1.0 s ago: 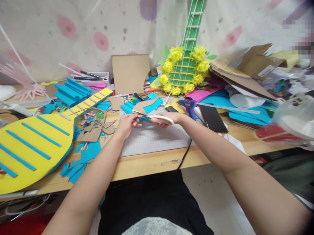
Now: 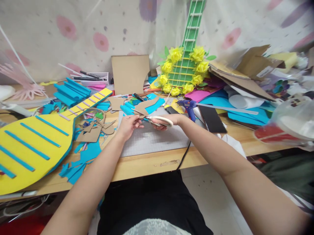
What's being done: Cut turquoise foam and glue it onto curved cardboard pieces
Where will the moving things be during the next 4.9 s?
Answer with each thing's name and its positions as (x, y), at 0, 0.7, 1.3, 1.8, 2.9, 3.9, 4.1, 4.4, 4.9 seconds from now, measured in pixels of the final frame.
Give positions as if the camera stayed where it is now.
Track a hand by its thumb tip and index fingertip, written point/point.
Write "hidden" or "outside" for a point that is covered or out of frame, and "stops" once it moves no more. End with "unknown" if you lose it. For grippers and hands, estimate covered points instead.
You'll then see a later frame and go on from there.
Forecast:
white-handled scissors: (154, 119) (152, 120) (152, 120) (151, 120) (147, 119) stops
curved cardboard piece with turquoise foam: (144, 108) (144, 109) (143, 108) (143, 108) (139, 107) (141, 107) (140, 106) stops
left hand: (141, 115)/(141, 120) (138, 115)/(139, 118) (137, 112)/(137, 118) (137, 113)/(138, 118) (132, 112)/(134, 115) stops
right hand: (150, 120)/(157, 128) (148, 120)/(154, 128) (148, 121)/(153, 128) (148, 120)/(152, 129) (143, 117)/(148, 128) (143, 119)/(149, 129) (144, 119)/(148, 129) (143, 117)/(147, 128) (141, 118)/(148, 129)

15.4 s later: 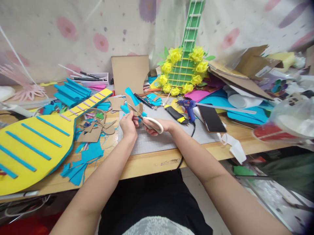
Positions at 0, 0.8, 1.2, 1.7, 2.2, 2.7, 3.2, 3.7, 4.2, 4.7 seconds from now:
white-handled scissors: (146, 121) (148, 122) (147, 122) (147, 121) (145, 109) (146, 113) (145, 115) (150, 117) stops
left hand: (133, 109)/(135, 116) (131, 109)/(132, 118) (130, 109)/(132, 118) (131, 108)/(132, 115) (129, 102)/(131, 107) (131, 104)/(132, 110) (130, 105)/(132, 110) (129, 104)/(131, 110) (132, 105)/(132, 110) (131, 108)/(132, 112)
right hand: (141, 118)/(146, 129) (143, 118)/(147, 130) (143, 121)/(148, 130) (142, 118)/(146, 129) (139, 105)/(145, 118) (138, 111)/(145, 120) (138, 114)/(145, 122) (143, 113)/(149, 124) stops

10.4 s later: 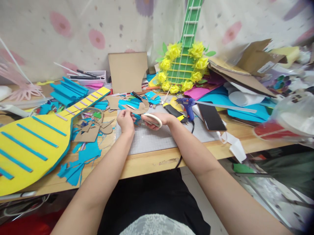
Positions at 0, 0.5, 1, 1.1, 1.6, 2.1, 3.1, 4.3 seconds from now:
white-handled scissors: (146, 117) (147, 116) (146, 116) (146, 117) (150, 114) (154, 105) (146, 113) (144, 111)
curved cardboard piece with turquoise foam: (138, 110) (141, 110) (140, 110) (139, 110) (137, 109) (125, 106) (129, 110) (136, 114)
left hand: (128, 109)/(130, 112) (131, 109)/(134, 113) (131, 109)/(133, 113) (130, 109)/(133, 113) (127, 105)/(130, 109) (124, 106)/(122, 106) (126, 103)/(126, 109) (130, 107)/(132, 113)
right hand: (138, 115)/(147, 124) (141, 112)/(146, 125) (138, 115)/(146, 124) (137, 116)/(146, 124) (142, 112)/(149, 121) (148, 105)/(153, 113) (139, 111)/(147, 123) (136, 109)/(145, 122)

